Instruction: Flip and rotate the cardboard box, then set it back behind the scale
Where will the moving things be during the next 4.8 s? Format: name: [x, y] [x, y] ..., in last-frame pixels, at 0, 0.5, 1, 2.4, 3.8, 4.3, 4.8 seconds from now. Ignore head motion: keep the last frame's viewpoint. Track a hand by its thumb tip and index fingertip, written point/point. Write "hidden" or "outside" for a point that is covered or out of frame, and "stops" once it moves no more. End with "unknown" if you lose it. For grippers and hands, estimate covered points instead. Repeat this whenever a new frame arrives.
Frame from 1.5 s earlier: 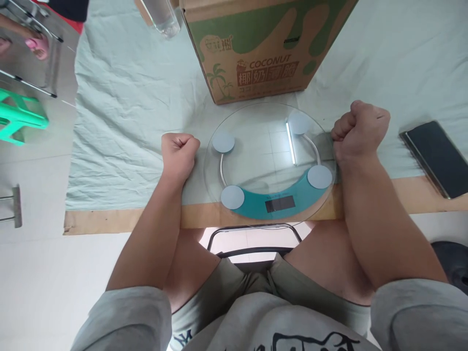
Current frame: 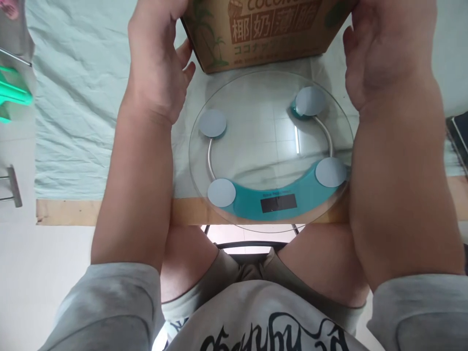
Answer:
brown and green cardboard box: [267, 29] [264, 33] [285, 31] [315, 72] hidden [325, 14] outside
left hand: [149, 25]/outside [164, 50]/outside unknown

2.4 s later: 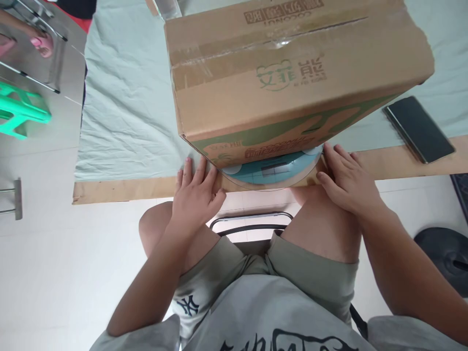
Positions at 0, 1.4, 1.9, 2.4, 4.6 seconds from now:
brown and green cardboard box: [289, 80] hidden [283, 46] [260, 2] [258, 31]

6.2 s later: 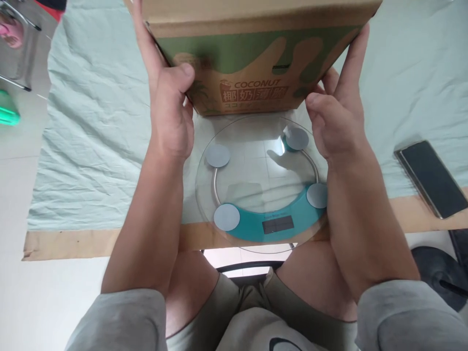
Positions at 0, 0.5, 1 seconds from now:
brown and green cardboard box: [256, 53] [260, 84] [330, 160]

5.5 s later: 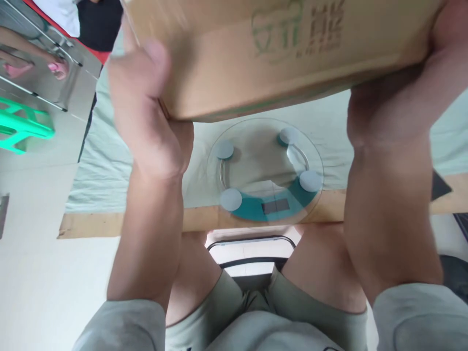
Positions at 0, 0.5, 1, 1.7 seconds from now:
brown and green cardboard box: [282, 51] [264, 59] [261, 65] [259, 62]
left hand: outside [204, 75]/[205, 42] [215, 71]/[206, 47] [181, 88]/[180, 120]
right hand: outside [334, 56]/[313, 32] [322, 58]/[314, 45] [343, 99]/[351, 106]

